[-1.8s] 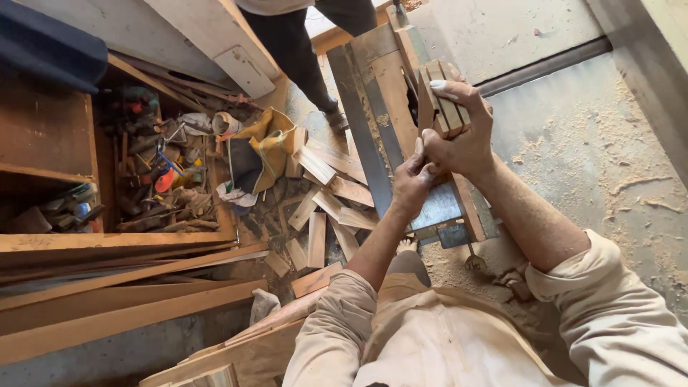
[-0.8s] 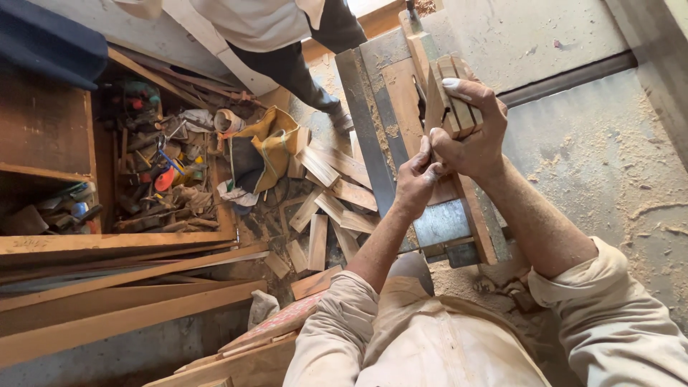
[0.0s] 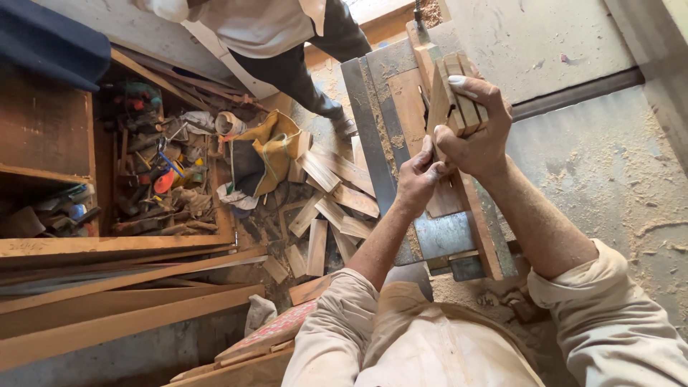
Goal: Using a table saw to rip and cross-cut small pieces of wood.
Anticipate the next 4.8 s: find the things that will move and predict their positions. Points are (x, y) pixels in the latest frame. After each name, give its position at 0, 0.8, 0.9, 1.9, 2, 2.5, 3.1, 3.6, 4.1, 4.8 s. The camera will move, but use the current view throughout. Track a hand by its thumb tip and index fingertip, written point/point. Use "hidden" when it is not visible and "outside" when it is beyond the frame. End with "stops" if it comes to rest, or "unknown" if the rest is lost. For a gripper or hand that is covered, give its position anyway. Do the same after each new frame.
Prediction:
bundle of short wooden boards: (454, 102) (450, 59) (447, 44) (427, 235) (403, 265) (388, 316) (417, 217) (395, 252) stops
bundle of short wooden boards: hidden hidden hidden outside outside outside outside outside outside (515, 239)
left hand: (446, 162)/(432, 138) (440, 120)/(428, 99) (438, 109)/(427, 88) (444, 334)/(421, 270) (416, 336)/(416, 296) (384, 350)/(403, 337) outside outside (341, 318)/(368, 306) (468, 231)/(461, 204)
right hand: (447, 126)/(461, 83) (443, 70)/(455, 22) (441, 54)/(452, 7) (443, 208)/(439, 158) (422, 263)/(417, 215) (385, 337)/(391, 299) (420, 239)/(422, 236) (377, 319)/(371, 304) outside (503, 224)/(533, 174)

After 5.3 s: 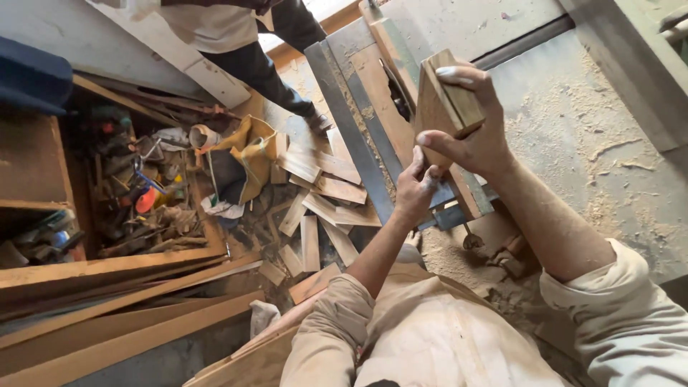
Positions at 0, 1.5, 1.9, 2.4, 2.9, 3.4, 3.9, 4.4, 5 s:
bundle of short wooden boards: (445, 108) (428, 70) (418, 47) outside (463, 92) (463, 189) (450, 144) (435, 121) (445, 108)
left hand: (438, 165)/(417, 143) (422, 139)/(411, 119) (416, 127)/(403, 110) (393, 59)/(381, 50) (443, 131)/(393, 73) (460, 214)/(505, 234) (451, 175)/(421, 155) (433, 167)/(414, 143) (429, 164)/(412, 138)
right hand: (423, 135)/(447, 75) (416, 93)/(427, 42) (409, 76)/(418, 23) outside (534, 97)/(505, 66) (449, 159)/(437, 106) (448, 146)/(475, 77) (429, 125)/(435, 88) (424, 114)/(427, 81)

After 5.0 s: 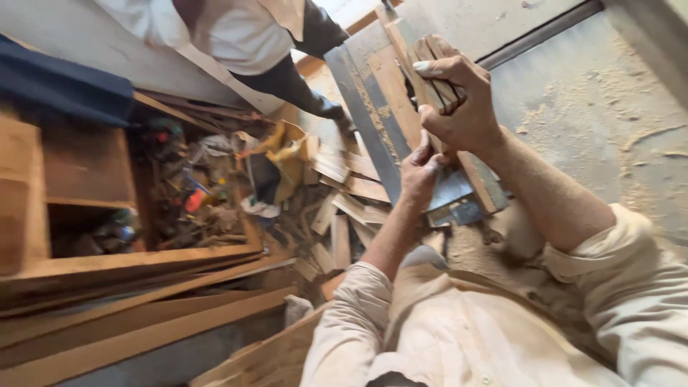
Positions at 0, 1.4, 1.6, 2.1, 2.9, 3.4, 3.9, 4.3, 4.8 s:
bundle of short wooden boards: (437, 91) (421, 68) (415, 62) (406, 27) (410, 38) (420, 277) (423, 198) (423, 227) (423, 227)
left hand: (447, 153)/(430, 127) (432, 135)/(426, 110) (431, 131)/(422, 106) (422, 97)/(408, 77) (426, 148)/(381, 86) (411, 318)/(410, 308) outside outside outside
right hand: (428, 101)/(426, 67) (405, 83)/(401, 44) (404, 79)/(399, 41) (395, 35)/outside outside (442, 300)/(435, 280) (438, 211)/(443, 203) (418, 299)/(416, 292) outside

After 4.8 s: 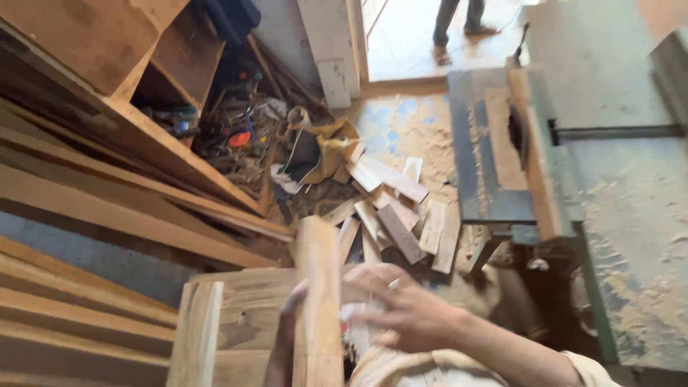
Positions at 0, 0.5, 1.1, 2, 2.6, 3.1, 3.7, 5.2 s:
thick wooden block: (319, 301) (447, 310) (570, 192) (560, 152) (561, 148) (561, 148) (558, 140) (559, 126)
left hand: (308, 346)/(324, 330) (410, 291)/(424, 287) (539, 234)/(522, 205) (515, 199)/(509, 181) (512, 195)/(510, 177) (516, 197)/(508, 180) (513, 191)/(512, 178) (510, 185)/(503, 164)
right hand: (375, 340)/(347, 308) (464, 315)/(471, 301) (559, 196)/(603, 198) (549, 153)/(572, 124) (549, 151)/(570, 122) (547, 153)/(566, 123) (540, 144)/(562, 119) (540, 138)/(561, 111)

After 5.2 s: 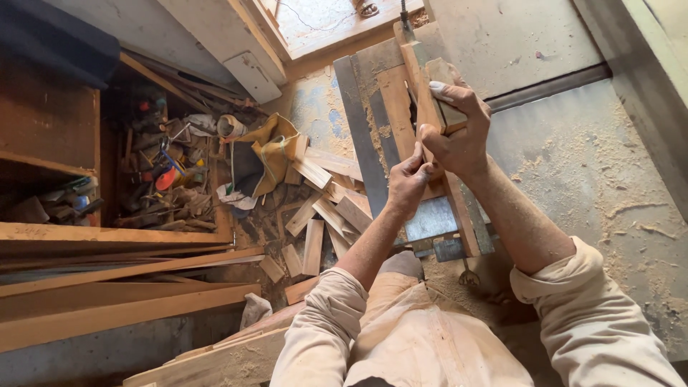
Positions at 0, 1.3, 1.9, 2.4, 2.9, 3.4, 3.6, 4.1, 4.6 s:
thick wooden block: (442, 108) (438, 97) (433, 94) (430, 92) (428, 73) (408, 23) outside (464, 167) (467, 144)
left hand: (432, 164)/(422, 140) (432, 157)/(422, 137) (428, 154)/(417, 134) (430, 146)/(418, 129) (427, 131)/(416, 114) (409, 79)/(397, 66) (403, 52)/(374, 14) (454, 186)/(490, 213) (453, 202)/(435, 173)
right hand: (430, 124)/(438, 89) (427, 117)/(436, 80) (423, 114)/(432, 75) (424, 107)/(435, 68) (420, 84)/(432, 46) (397, 21)/outside outside (475, 127)/(474, 56) (461, 159)/(470, 120)

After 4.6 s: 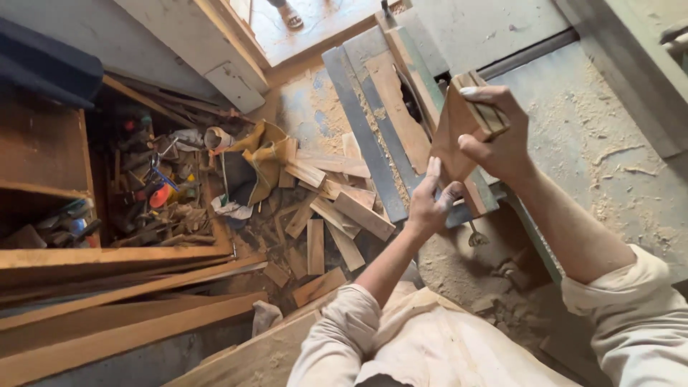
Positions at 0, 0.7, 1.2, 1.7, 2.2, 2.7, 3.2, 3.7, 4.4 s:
thick wooden block: (467, 124) (450, 105) (440, 94) (436, 88) (430, 78) (425, 72) (420, 53) (418, 13) (390, 164)
left hand: (458, 184)/(436, 157) (445, 160)/(432, 136) (434, 154)/(426, 130) (433, 148)/(420, 126) (429, 143)/(415, 122) (423, 139)/(413, 116) (421, 121)/(410, 103) (420, 78)/(409, 65) (414, 206)/(383, 172)
right hand: (464, 138)/(469, 97) (433, 121)/(447, 87) (431, 111)/(436, 72) (429, 105)/(435, 67) (423, 98)/(428, 61) (418, 90)/(423, 52) (413, 70)/(418, 31) (409, 17)/outside unknown

